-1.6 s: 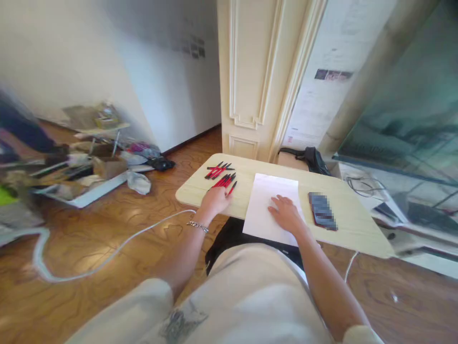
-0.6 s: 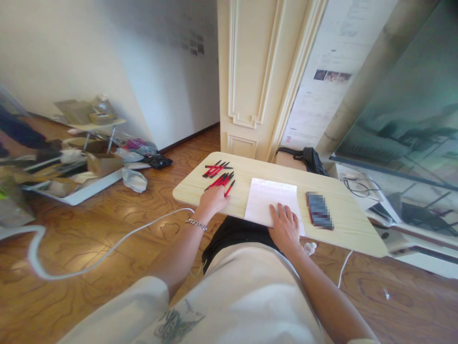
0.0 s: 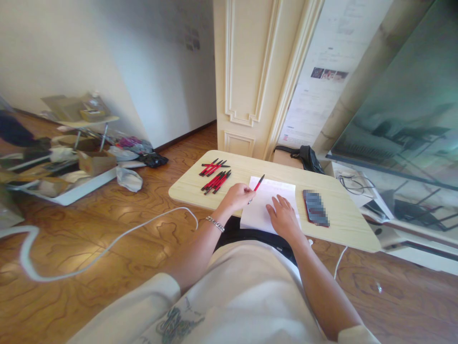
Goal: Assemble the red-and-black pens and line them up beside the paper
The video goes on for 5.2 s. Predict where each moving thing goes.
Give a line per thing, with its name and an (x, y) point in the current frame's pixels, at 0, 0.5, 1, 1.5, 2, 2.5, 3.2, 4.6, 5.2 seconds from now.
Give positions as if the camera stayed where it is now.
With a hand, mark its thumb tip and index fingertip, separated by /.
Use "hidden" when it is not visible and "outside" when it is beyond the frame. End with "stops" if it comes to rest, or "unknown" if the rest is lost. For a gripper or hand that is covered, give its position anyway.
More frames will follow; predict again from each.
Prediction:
red pen barrel: (256, 189) (269, 200) (268, 203) (267, 203) (272, 203) (271, 205) (269, 209) stops
black pen grip tip: (262, 179) (272, 192) stops
left hand: (254, 195)/(252, 201) (271, 206)/(265, 205) (256, 197)/(253, 202) (252, 197)/(249, 202) (261, 199)/(261, 200) (278, 198)/(275, 205) (276, 201)/(271, 208) (274, 204)/(273, 202) (273, 203)/(271, 200)
right hand: (269, 206)/(272, 198) (276, 210)/(274, 206) (282, 203)/(277, 199) (265, 190)/(273, 194) (271, 189)/(273, 196) (276, 189)/(271, 191) (274, 185)/(268, 190) (273, 190)/(268, 191) (271, 190)/(271, 191)

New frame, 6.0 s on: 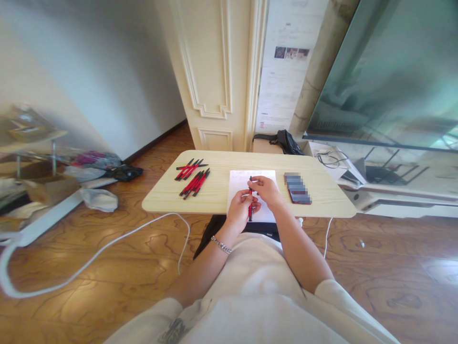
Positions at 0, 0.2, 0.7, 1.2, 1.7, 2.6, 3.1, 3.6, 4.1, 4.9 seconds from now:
black pen grip tip: (251, 182) (251, 182) (251, 181) (253, 178) (256, 171) (244, 185) stops
thin ink refill: hidden hidden hidden hidden (247, 183) (246, 184) (246, 185) (246, 186) (251, 184) (255, 189)
right hand: (249, 183)/(250, 181) (251, 183)/(248, 182) (250, 183)/(248, 181) (253, 180)/(249, 176) (254, 169)/(253, 168) (247, 180)/(247, 187) (250, 181)/(253, 187) (250, 182)/(254, 187) (252, 183)/(251, 187) (253, 181)/(256, 186)

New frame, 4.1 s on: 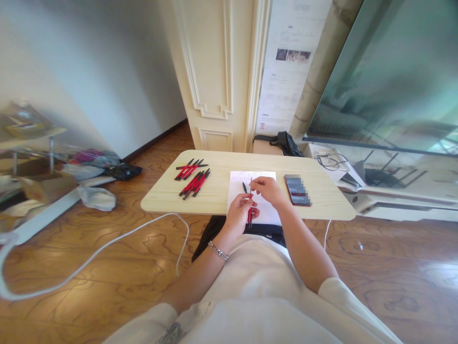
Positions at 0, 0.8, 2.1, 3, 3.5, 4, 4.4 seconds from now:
red pen barrel: (250, 210) (249, 209) (251, 205) (255, 201) (264, 190) (266, 191) (268, 192)
left hand: (254, 200)/(253, 196) (253, 197)/(251, 194) (255, 193)/(249, 196) (256, 191)/(255, 194) (257, 193)/(256, 193) (253, 193)/(251, 193) (251, 194)/(249, 195)
right hand: (252, 184)/(251, 188) (253, 182)/(256, 186) (256, 181)/(258, 186) (259, 196)/(259, 197) (265, 188)/(265, 187) (267, 188)/(266, 192) (270, 186)/(269, 190)

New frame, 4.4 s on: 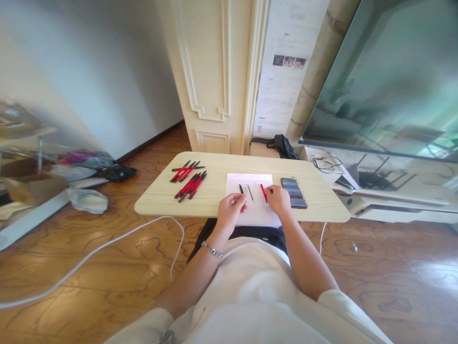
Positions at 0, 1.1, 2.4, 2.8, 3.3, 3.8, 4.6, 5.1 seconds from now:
red pen barrel: (265, 195) (263, 191) (245, 193) stops
thin ink refill: (250, 192) (250, 192) (250, 192) (250, 192) hidden hidden hidden (259, 173)
right hand: (267, 189)/(266, 193) (260, 189)/(265, 190) (257, 189)/(257, 190) (257, 187)/(256, 188) (255, 180)/(252, 179) (254, 184)/(249, 182) (252, 189)/(254, 189) (259, 170)/(256, 169)

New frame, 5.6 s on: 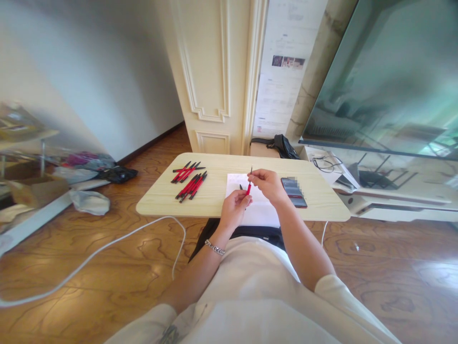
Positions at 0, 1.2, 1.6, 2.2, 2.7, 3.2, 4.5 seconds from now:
right hand: (250, 177)/(249, 178) (249, 182)/(247, 183) (251, 189)/(252, 188) (263, 166)/(260, 166) (259, 167)/(258, 167) (260, 167)/(258, 167) (241, 188)/(246, 188)

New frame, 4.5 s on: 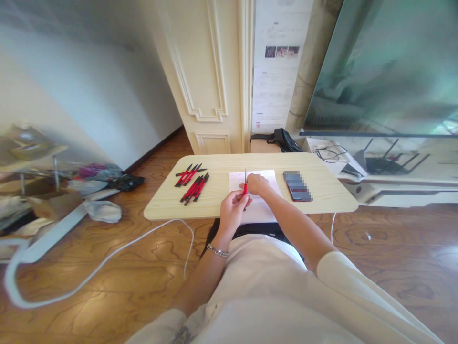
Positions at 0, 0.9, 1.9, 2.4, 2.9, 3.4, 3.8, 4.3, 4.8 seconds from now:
red pen barrel: (245, 195) (250, 198) stops
black pen grip tip: hidden (260, 161) (260, 161) (260, 162) (260, 163) (255, 172) (256, 179) stops
thin ink refill: (245, 176) (255, 179) (256, 179) (256, 179) (256, 180) (253, 183) hidden hidden hidden
left hand: (249, 196)/(246, 193) (255, 200)/(253, 197) (255, 200)/(252, 197) (255, 200)/(253, 197) (255, 200)/(253, 197) (255, 199)/(253, 197) (256, 201)/(254, 198) stops
right hand: (242, 186)/(248, 185) (260, 157)/(260, 158) (261, 158)/(261, 158) (261, 159)/(260, 158) (261, 159)/(260, 159) (255, 170)/(256, 168) (256, 177)/(256, 177) stops

